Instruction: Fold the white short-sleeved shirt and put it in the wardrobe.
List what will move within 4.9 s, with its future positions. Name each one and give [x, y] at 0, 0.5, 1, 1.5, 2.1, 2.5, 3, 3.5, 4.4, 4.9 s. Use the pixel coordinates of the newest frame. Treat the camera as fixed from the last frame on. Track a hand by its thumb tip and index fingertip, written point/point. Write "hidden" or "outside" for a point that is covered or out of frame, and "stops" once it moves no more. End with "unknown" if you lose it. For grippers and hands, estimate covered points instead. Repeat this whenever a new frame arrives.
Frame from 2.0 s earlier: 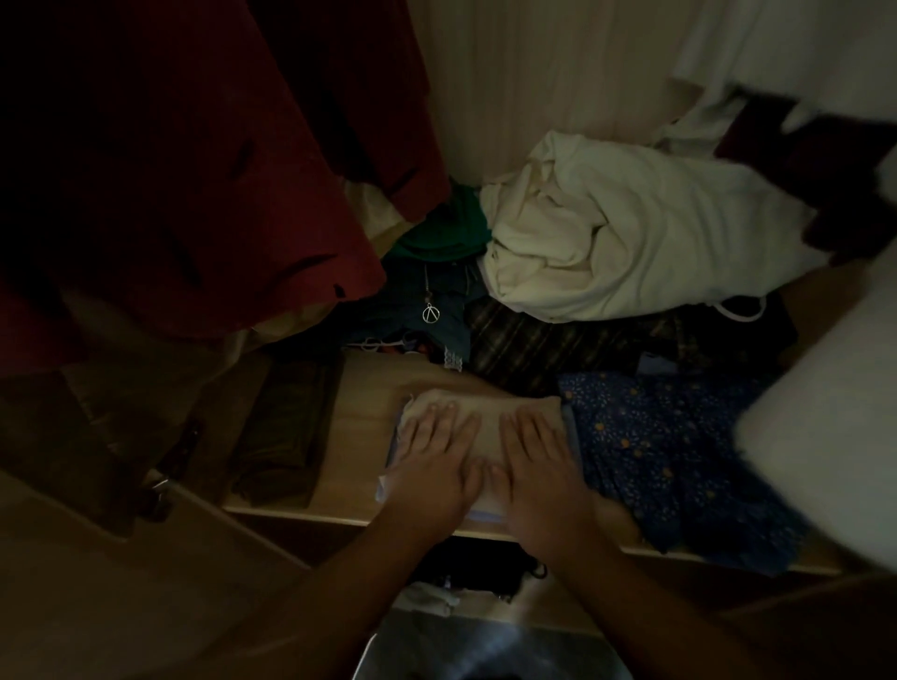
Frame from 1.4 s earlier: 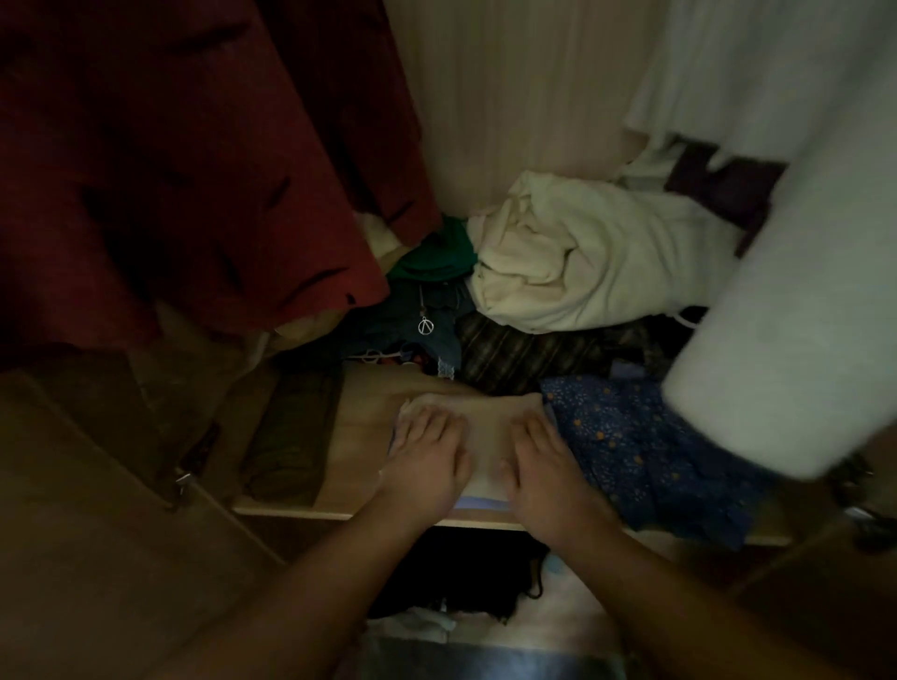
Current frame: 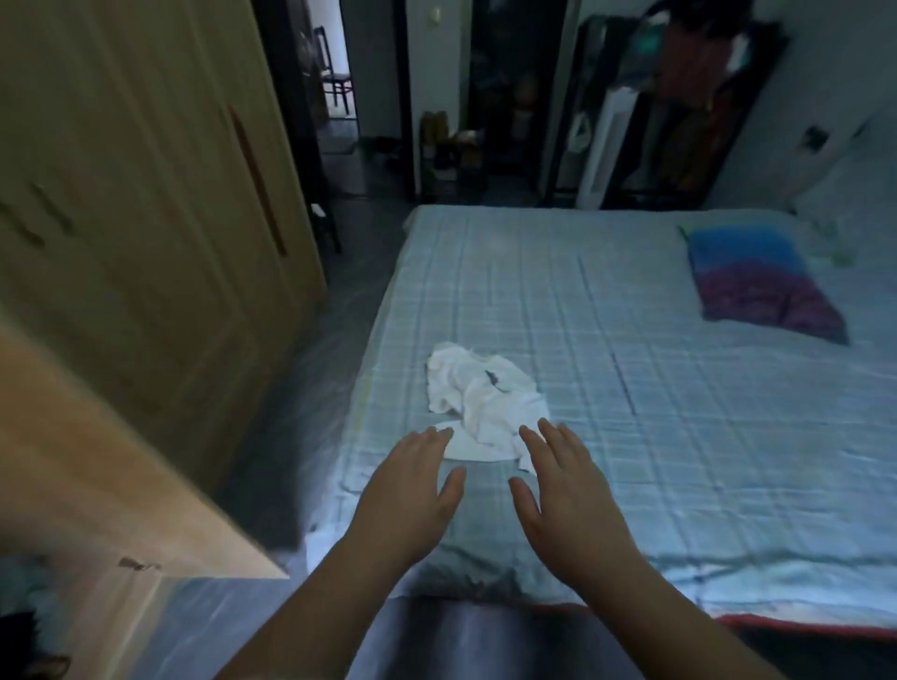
white sweatshirt with mandala print: [485, 402] [485, 402] [485, 402] [477, 409] [481, 413] [507, 365] [640, 382] [851, 398] outside outside
left hand: [459, 464]/[446, 423] [497, 395]/[486, 374] [473, 334]/[464, 327] [464, 331]/[464, 330] [452, 349]/[447, 351] [484, 312]/[479, 314] [567, 349]/[575, 332] [714, 306]/[699, 310] [831, 358]/[795, 360] [773, 322]/[776, 332]
right hand: [512, 478]/[525, 429] [554, 400]/[563, 376] [523, 343]/[530, 332] [507, 355]/[510, 350] [517, 348]/[514, 348] [564, 316]/[560, 312] [732, 315]/[731, 313] outside outside outside

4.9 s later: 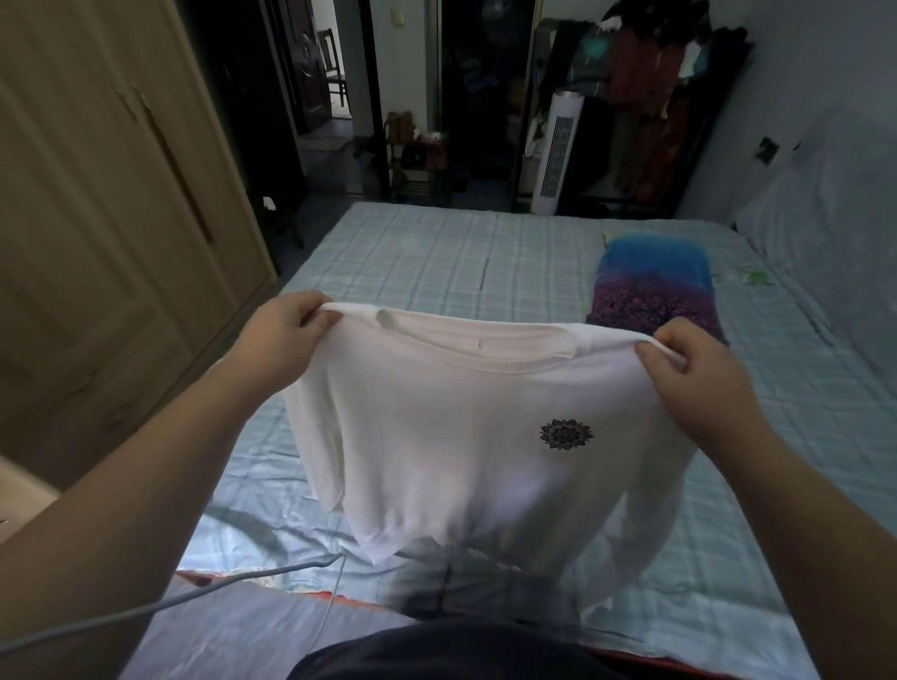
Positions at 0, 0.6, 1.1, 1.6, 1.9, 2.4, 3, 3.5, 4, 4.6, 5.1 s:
white sweatshirt with mandala print: [484, 449] [455, 434] [432, 419] [447, 459] [452, 468] [452, 460] [448, 473] [445, 455] [446, 454] [422, 441] [414, 440]
left hand: [332, 310]/[337, 321] [298, 273]/[299, 281] [374, 299]/[371, 308] [409, 348]/[406, 353] [416, 363]/[412, 363] [432, 390]/[429, 375] [423, 414]/[421, 398] [386, 520]/[389, 493] [382, 495]/[385, 474] [308, 484]/[309, 474] [312, 485]/[312, 486]
right hand: [645, 349]/[661, 361] [619, 303]/[637, 323] [537, 312]/[547, 326] [518, 361]/[528, 366] [513, 373]/[520, 378] [494, 399]/[499, 386] [484, 410]/[492, 393] [484, 522]/[489, 497] [469, 507]/[473, 483] [351, 446]/[337, 423] [340, 439]/[334, 436]

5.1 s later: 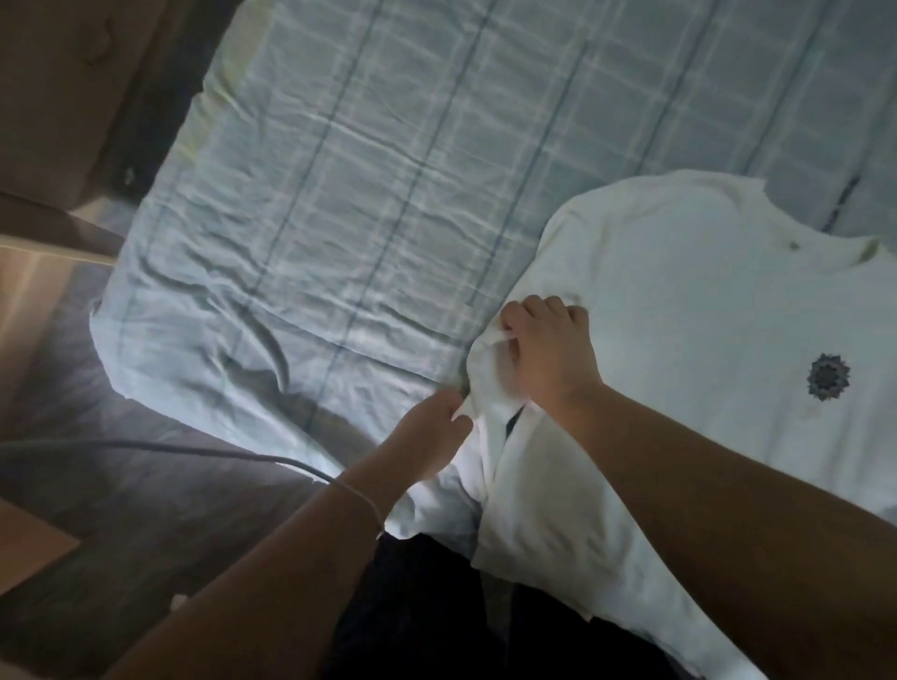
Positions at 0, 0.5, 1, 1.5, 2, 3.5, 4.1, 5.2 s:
white sweatshirt with mandala print: [673, 393] [666, 390] [643, 377] [609, 349] [610, 349] [669, 411] [685, 417] [755, 427]
left hand: [463, 418]/[462, 417] [320, 256]/[314, 253] [283, 289]/[291, 278] [180, 278]/[178, 264] [180, 277]/[165, 255] [755, 392]/[758, 349] [773, 426]/[798, 390] outside
right hand: [528, 344]/[516, 331] [494, 307]/[491, 294] [466, 301]/[449, 282] [388, 288]/[394, 240] [384, 295]/[381, 243] [896, 436]/[877, 448] [826, 493]/[825, 449] outside

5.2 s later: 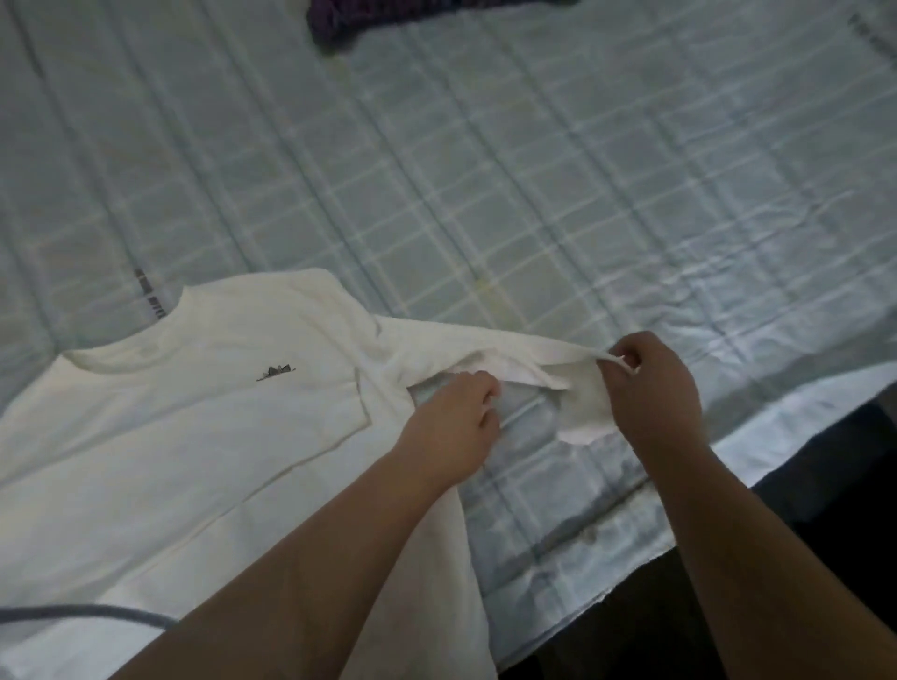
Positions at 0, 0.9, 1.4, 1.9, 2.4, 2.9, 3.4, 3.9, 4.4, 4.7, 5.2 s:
white sweatshirt with mandala print: [238, 505] [288, 430] [313, 393] [321, 376] [312, 397] [234, 455] [180, 517] [179, 554] [183, 553] [195, 551] [195, 551]
left hand: [491, 407]/[496, 394] [500, 316]/[504, 313] [522, 269]/[522, 270] [520, 257]/[517, 264] [533, 296]/[550, 268] [468, 316]/[472, 311] [103, 436]/[103, 424] outside outside [81, 605]/[60, 554] outside/[67, 651]
right hand: [603, 361]/[611, 357] [642, 388]/[652, 388] [708, 309]/[718, 303] [734, 293]/[735, 301] [710, 293]/[721, 298] [536, 351]/[513, 319] [285, 412]/[277, 359] [185, 490]/[172, 440] [191, 502]/[179, 453] [224, 490]/[216, 438] [326, 528]/[315, 480]

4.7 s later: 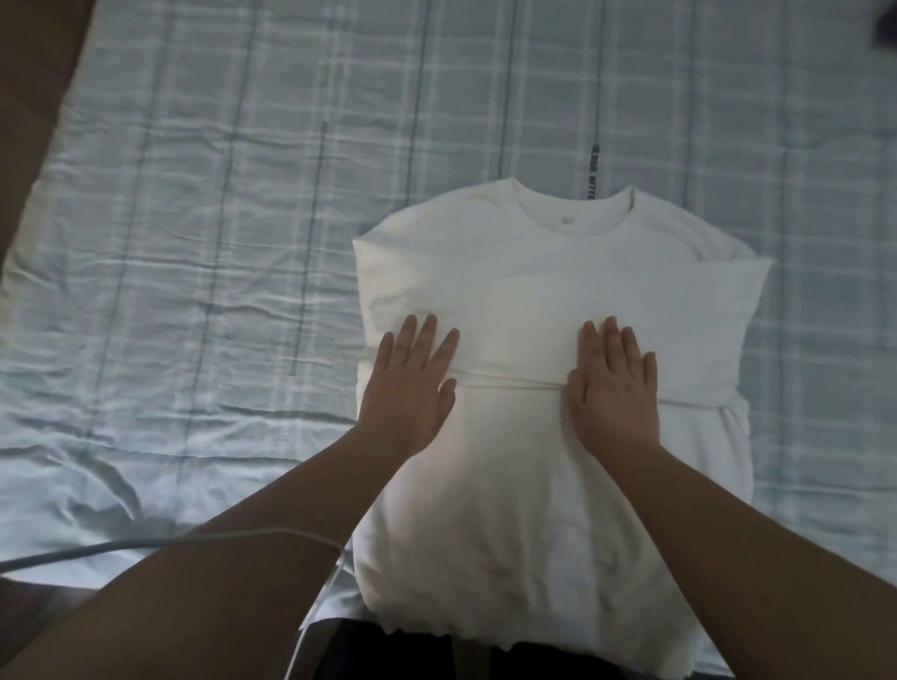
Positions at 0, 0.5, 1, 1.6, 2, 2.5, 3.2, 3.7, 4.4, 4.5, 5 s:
white sweatshirt with mandala print: [554, 407] [554, 407] [555, 399] [553, 399] [556, 392] [562, 346] [555, 315] [558, 287] stops
left hand: [446, 380]/[448, 332] [414, 457]/[421, 403] [386, 601]/[370, 592] [390, 625]/[398, 611] [382, 519]/[393, 497] [383, 342]/[382, 347] [395, 209]/[394, 228] [414, 145]/[409, 167] [464, 266]/[457, 228] [454, 307]/[448, 268] [438, 326]/[434, 284]
right hand: [580, 372]/[593, 328] [652, 463]/[659, 419] [691, 629]/[691, 618] [686, 649]/[682, 633] [718, 563]/[718, 550] [732, 372]/[740, 376] [727, 238]/[719, 254] [731, 182]/[723, 206] [669, 261]/[677, 231] [668, 306]/[679, 272] [672, 343]/[684, 303]

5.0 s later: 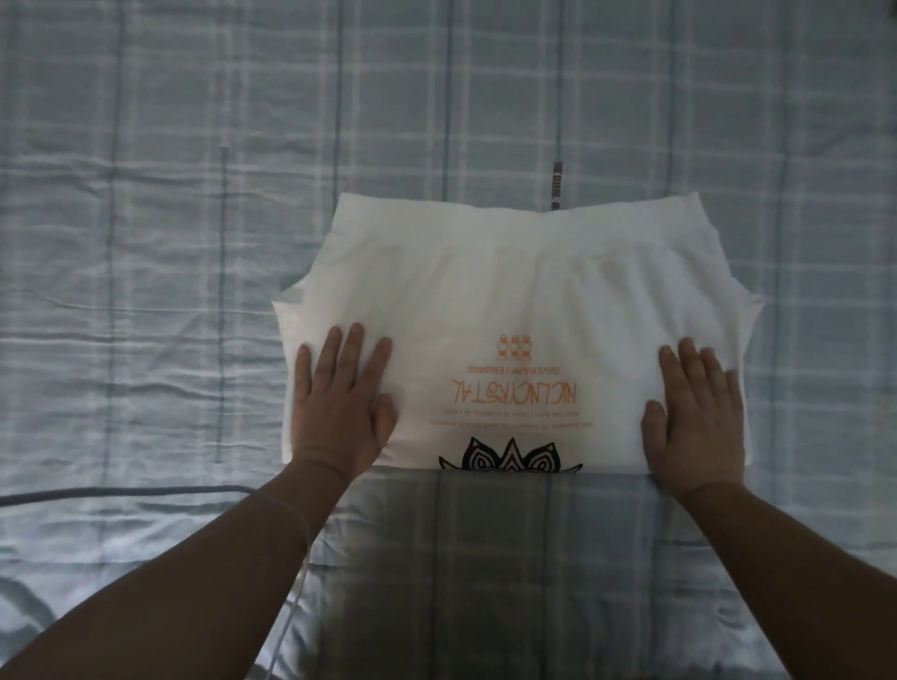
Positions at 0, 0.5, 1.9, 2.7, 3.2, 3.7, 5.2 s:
white sweatshirt with mandala print: [516, 341] [516, 341] [528, 346] [388, 356] [369, 361] [388, 349] [439, 479]
left hand: [384, 395]/[378, 342] [400, 388]/[391, 336] [738, 283]/[719, 261] [271, 312]/[269, 255] [280, 371]/[270, 308] [303, 411]/[277, 389] [413, 548]/[398, 486]
right hand: [654, 402]/[667, 351] [687, 400]/[690, 361] [722, 451]/[728, 444] [267, 461]/[315, 387] [261, 469]/[257, 412] [408, 468]/[396, 408] [474, 528]/[481, 466]

